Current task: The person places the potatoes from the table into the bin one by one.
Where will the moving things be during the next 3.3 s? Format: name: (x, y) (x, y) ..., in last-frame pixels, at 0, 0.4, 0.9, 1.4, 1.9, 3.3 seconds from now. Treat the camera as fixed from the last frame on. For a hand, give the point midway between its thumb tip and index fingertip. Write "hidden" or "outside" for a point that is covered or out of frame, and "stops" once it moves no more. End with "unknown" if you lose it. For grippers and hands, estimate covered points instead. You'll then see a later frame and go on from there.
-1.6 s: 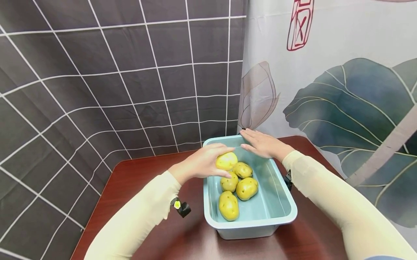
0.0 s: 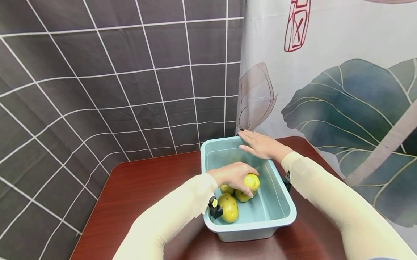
yellow potato: (251, 183) (248, 185) (248, 189) (248, 205) (250, 210) (250, 210)

